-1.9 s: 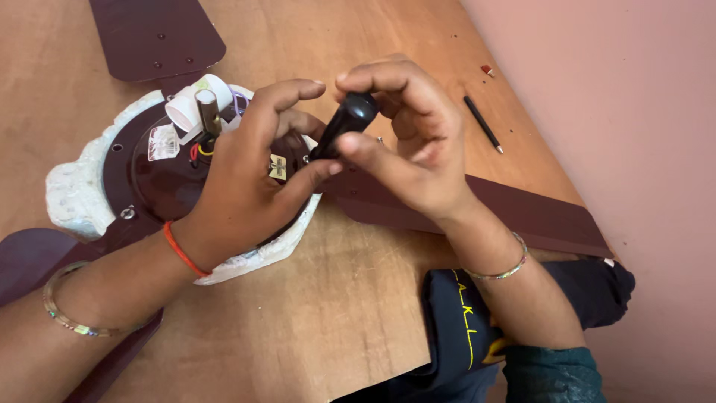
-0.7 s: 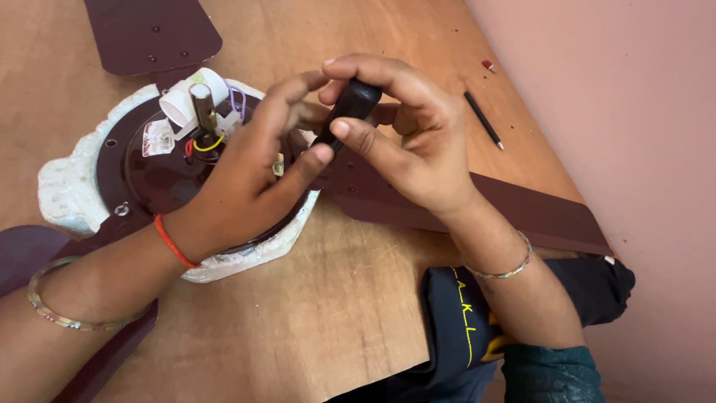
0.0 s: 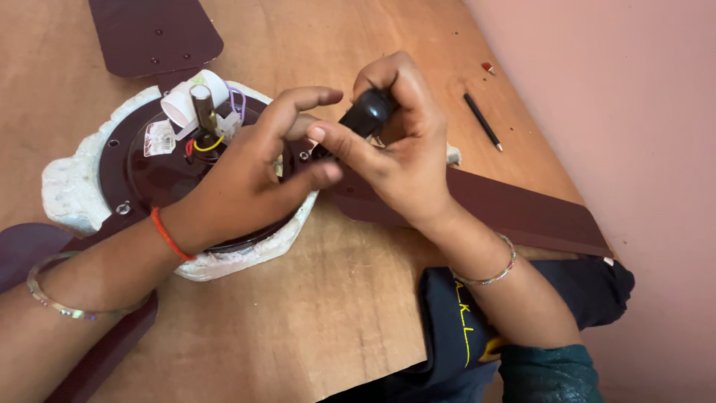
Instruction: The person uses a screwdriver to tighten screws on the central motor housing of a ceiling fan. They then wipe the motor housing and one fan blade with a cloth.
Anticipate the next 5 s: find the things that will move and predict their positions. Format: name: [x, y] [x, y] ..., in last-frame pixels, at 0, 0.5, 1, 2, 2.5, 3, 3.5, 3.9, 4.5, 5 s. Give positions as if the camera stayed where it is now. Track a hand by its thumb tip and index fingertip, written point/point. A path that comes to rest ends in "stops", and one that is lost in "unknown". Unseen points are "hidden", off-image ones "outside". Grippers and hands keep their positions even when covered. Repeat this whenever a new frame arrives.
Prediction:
black-handled screwdriver: [349, 129] [332, 118] [335, 116] [335, 119] [343, 119] [336, 123] [339, 123] [348, 122] [339, 127] [333, 135]
left hand: [334, 172]/[333, 102] [317, 144]/[323, 126] [330, 158]/[317, 124] [336, 168]/[322, 138] [326, 156]/[330, 135] [320, 149]/[345, 142] [326, 156]/[330, 146] [335, 155]/[342, 151] [330, 164]/[324, 149] [328, 164]/[336, 144]
right hand: [317, 127]/[361, 113] [339, 108]/[334, 55] [318, 126]/[344, 90] [315, 120]/[340, 80] [329, 114]/[335, 50] [345, 116]/[338, 34] [332, 127]/[334, 77] [321, 124]/[359, 96] [336, 132]/[332, 52] [310, 146]/[322, 63]

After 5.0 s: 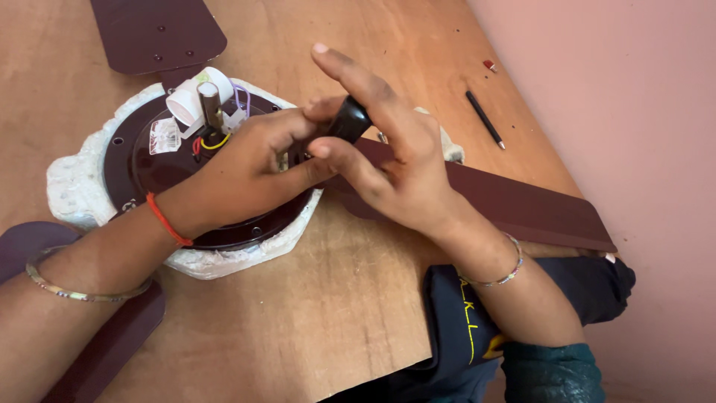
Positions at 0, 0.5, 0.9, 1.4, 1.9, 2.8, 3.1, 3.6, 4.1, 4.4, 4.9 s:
black-handled screwdriver: [340, 132] [349, 135] [342, 148] [334, 141] [344, 124] [413, 116] [415, 115] [343, 97] [290, 71] [291, 75] [299, 65]
left hand: [334, 162]/[342, 142] [331, 155]/[344, 152] [319, 172]/[336, 151] [326, 183]/[336, 159] [332, 144]/[338, 151] [346, 183]/[354, 143] [283, 98]/[291, 88] [229, 45]/[229, 33] [219, 45]/[225, 41] [229, 50]/[246, 67] [228, 42]/[248, 75]
right hand: [318, 143]/[332, 60] [342, 146]/[344, 102] [309, 165]/[310, 123] [299, 160]/[325, 109] [327, 138]/[341, 92] [411, 133]/[412, 120] [420, 130]/[414, 118] [337, 122]/[337, 112] [279, 102]/[282, 87] [277, 101]/[279, 89] [280, 81]/[278, 70]

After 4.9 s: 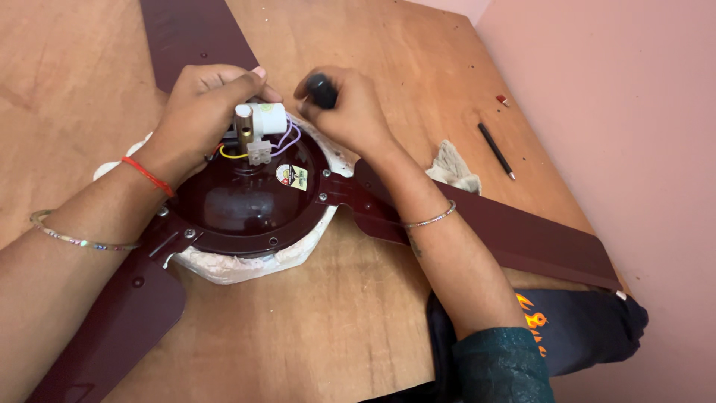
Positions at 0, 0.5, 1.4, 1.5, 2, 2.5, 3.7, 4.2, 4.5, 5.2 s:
black-handled screwdriver: [322, 92] [330, 60] [320, 64] [320, 66] [322, 65] [319, 65] [326, 64] [312, 62] [320, 65] [296, 62]
right hand: [304, 106]/[303, 96] [316, 55]/outside [320, 52]/[340, 2] [314, 60]/outside [311, 52]/[329, 6] [309, 65]/outside [316, 71]/outside [320, 42]/outside [309, 50]/[335, 6] [284, 64]/[295, 5]

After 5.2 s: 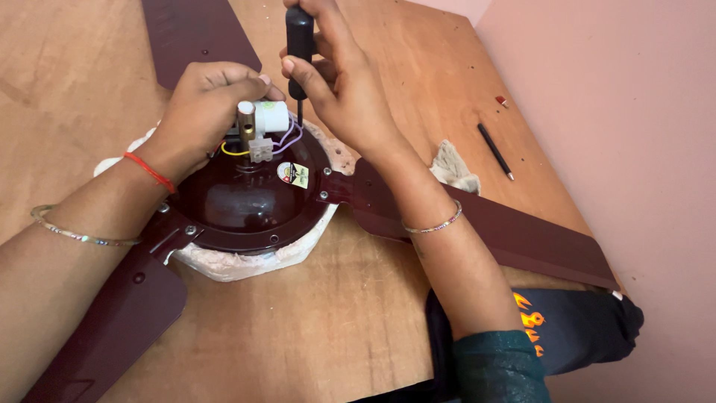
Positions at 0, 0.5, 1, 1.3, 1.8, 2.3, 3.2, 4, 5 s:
black-handled screwdriver: [299, 60] [334, 67] [322, 63] [330, 64] [322, 65] [347, 55] [305, 112] [315, 61] [308, 61]
left hand: [263, 81]/[279, 98] [262, 79]/[275, 97] [262, 78]/[275, 94] [263, 78]/[274, 96] [257, 65]/[285, 81] [251, 57]/[287, 94] [250, 61]/[277, 93] stops
right hand: [286, 62]/[300, 3] [317, 50]/[345, 7] [315, 72]/[320, 11] [309, 73]/[333, 13] [309, 73]/[330, 3] [326, 68]/[350, 11] [305, 128]/[304, 119] [299, 75]/[308, 20] [313, 56]/outside

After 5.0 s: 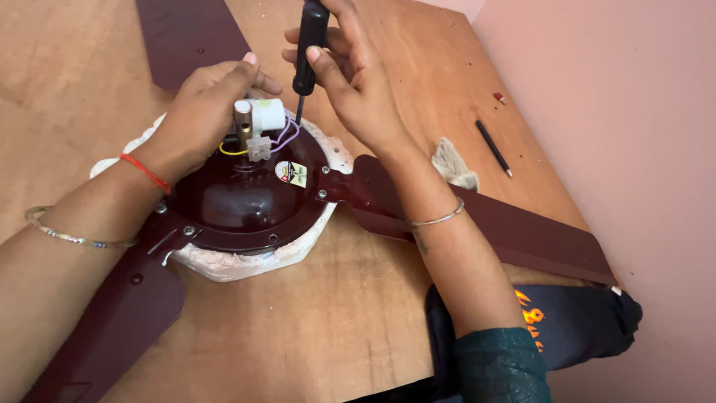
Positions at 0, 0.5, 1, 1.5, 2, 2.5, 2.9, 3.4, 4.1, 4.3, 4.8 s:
black-handled screwdriver: [308, 58] [301, 56] [327, 60] [305, 58] [317, 60] [328, 64] [312, 60] [317, 64] [321, 86] [313, 105] [308, 110]
right hand: [312, 53]/outside [298, 47]/outside [318, 46]/outside [295, 60]/outside [300, 48]/outside [297, 49]/outside [297, 48]/outside [285, 54]/[326, 2] [318, 96]/[305, 77] [303, 120]/[303, 112] [300, 123]/[305, 112]

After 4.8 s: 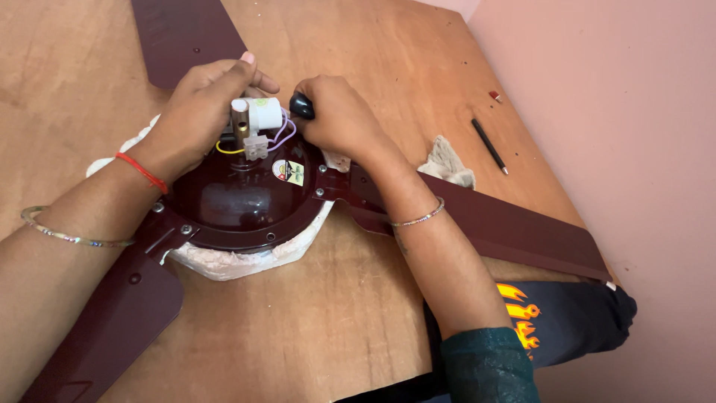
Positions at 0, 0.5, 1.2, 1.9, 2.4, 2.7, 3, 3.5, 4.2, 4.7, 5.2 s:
black-handled screwdriver: [302, 106] [302, 110] [301, 109] [422, 126] [396, 144] [376, 137] [380, 142] [379, 139] [363, 112] [255, 226] [249, 237]
right hand: [295, 120]/[300, 109] [295, 122]/[298, 108] [298, 123]/[298, 114] [428, 153]/[426, 139] [396, 159]/[392, 156] [391, 155]/[378, 151] [388, 165]/[382, 158] [393, 158]/[386, 154] [365, 148]/[359, 137] [278, 230]/[262, 221] [279, 226]/[255, 228]

